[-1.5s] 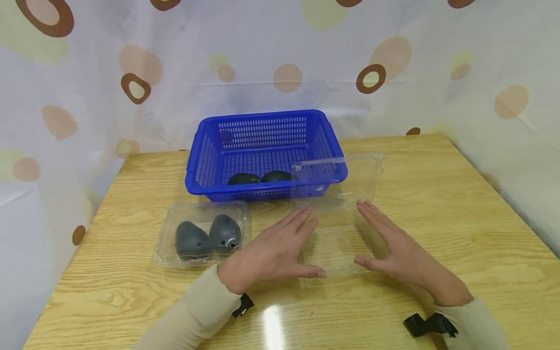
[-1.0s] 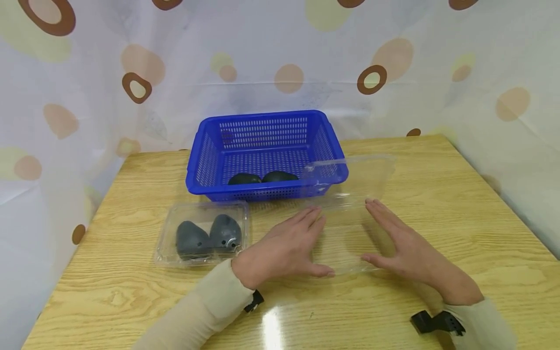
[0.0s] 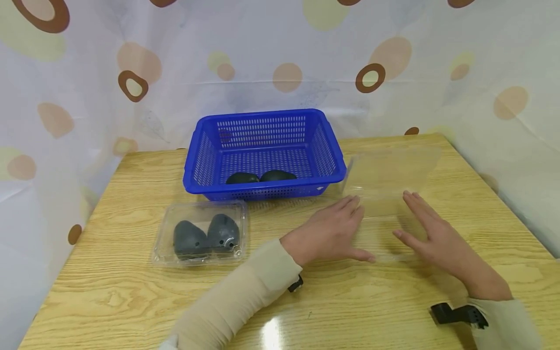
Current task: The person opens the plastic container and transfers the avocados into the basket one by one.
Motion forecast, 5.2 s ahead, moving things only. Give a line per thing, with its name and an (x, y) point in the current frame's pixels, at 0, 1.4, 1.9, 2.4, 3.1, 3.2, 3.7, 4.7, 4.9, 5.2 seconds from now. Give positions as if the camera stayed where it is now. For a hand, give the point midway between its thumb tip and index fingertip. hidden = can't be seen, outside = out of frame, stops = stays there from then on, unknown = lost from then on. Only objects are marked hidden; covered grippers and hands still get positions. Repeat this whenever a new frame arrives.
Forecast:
clear plastic clamshell container: (387, 216) (391, 198) stops
clear plastic clamshell container: (202, 233) (202, 233) (202, 233) (202, 233) (202, 233) (202, 233) (202, 234) (220, 235) (225, 235) (238, 235)
dark green avocado: (222, 232) (222, 232) (222, 232) (222, 232) (222, 232) (222, 232) (222, 232) (239, 231) (245, 231) (257, 232)
dark green avocado: (189, 239) (189, 239) (189, 239) (189, 239) (189, 239) (189, 239) (189, 239) (206, 242) (212, 242) (224, 242)
left hand: (370, 231) (362, 212) (329, 203) (280, 209) (229, 222) (222, 223) (208, 230) (229, 233) (234, 233) (247, 233)
right hand: (400, 210) (408, 187) (386, 185) (337, 197) (280, 223) (274, 225) (245, 232) (254, 235) (260, 235) (272, 236)

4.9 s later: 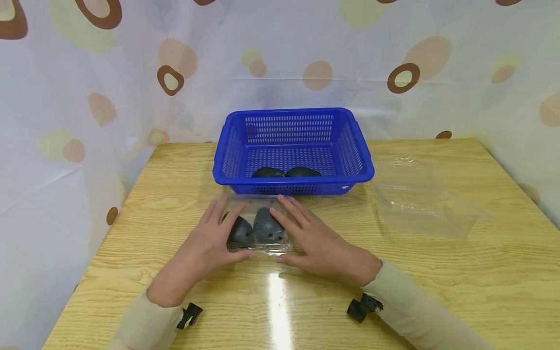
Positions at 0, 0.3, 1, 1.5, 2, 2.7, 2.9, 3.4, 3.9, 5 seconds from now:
clear plastic clamshell container: (254, 226) (266, 226) (287, 225) (288, 224) (288, 224) (287, 222) (287, 221) (288, 222) (289, 223) (292, 225)
dark green avocado: (269, 225) (281, 227) (302, 224) (310, 226) stops
dark green avocado: (240, 231) (251, 232) (271, 230) (272, 225) stops
left hand: (257, 227) (269, 227) (289, 226) (299, 239) (299, 239) (309, 233) (310, 233) (311, 228) (313, 229) (292, 223)
right hand: (282, 231) (293, 232) (313, 231) (325, 224) (333, 224) (332, 228) stops

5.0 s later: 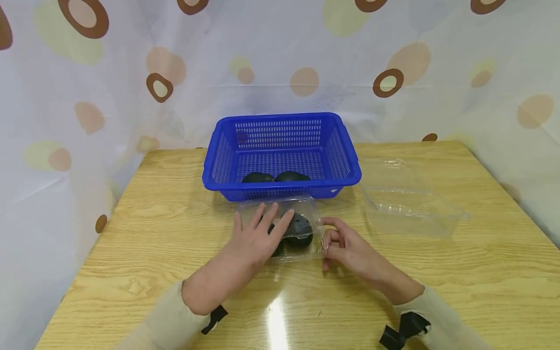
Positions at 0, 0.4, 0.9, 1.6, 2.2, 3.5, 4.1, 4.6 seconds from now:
dark green avocado: (297, 231) (297, 231) (297, 231) (297, 231) (297, 231) (284, 240) (288, 236) (306, 225)
left hand: (282, 227) (272, 207) (258, 198) (271, 236) stops
right hand: (324, 233) (325, 235) (326, 238) (320, 243) (317, 228) (286, 236) (289, 231) (304, 222)

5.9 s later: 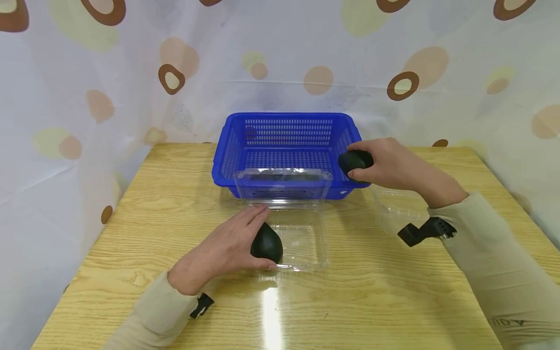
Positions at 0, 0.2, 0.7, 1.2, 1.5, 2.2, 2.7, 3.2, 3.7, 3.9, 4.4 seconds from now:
dark green avocado: (355, 163) (350, 159) (333, 161) (329, 165) (328, 168) (332, 174) stops
right hand: (351, 164) (345, 159) (329, 162) (326, 169) (325, 172) (332, 163) (342, 162) (347, 168) (339, 182) (339, 184) (321, 204)

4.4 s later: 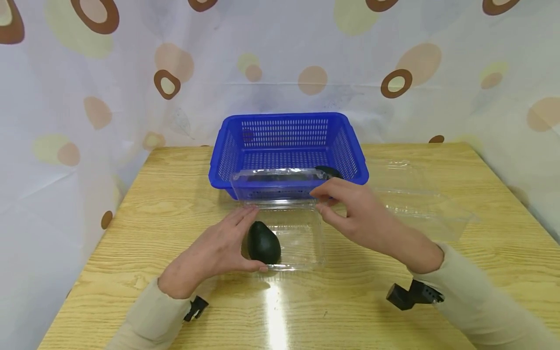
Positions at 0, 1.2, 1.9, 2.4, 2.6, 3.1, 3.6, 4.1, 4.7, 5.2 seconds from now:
dark green avocado: (263, 243) (264, 243) (265, 242) (266, 242) (266, 243) (274, 242) (287, 233) (308, 227) (336, 216) (357, 195)
right hand: (319, 202) (273, 237) (269, 233) (267, 236) (265, 239) (273, 237) (286, 232) (308, 226) (334, 215) (354, 195)

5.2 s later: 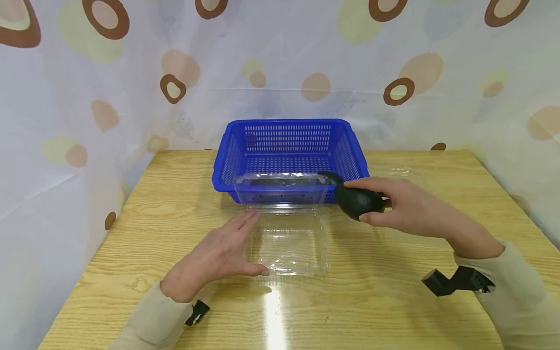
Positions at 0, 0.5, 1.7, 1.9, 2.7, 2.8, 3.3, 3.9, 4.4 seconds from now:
dark green avocado: (358, 200) (358, 179) (336, 155) (331, 157) (325, 166) (324, 167) (323, 167) (328, 165) (328, 165)
right hand: (355, 200) (356, 179) (335, 156) (332, 158) (329, 164) (329, 165) (328, 162) (333, 149) (342, 155)

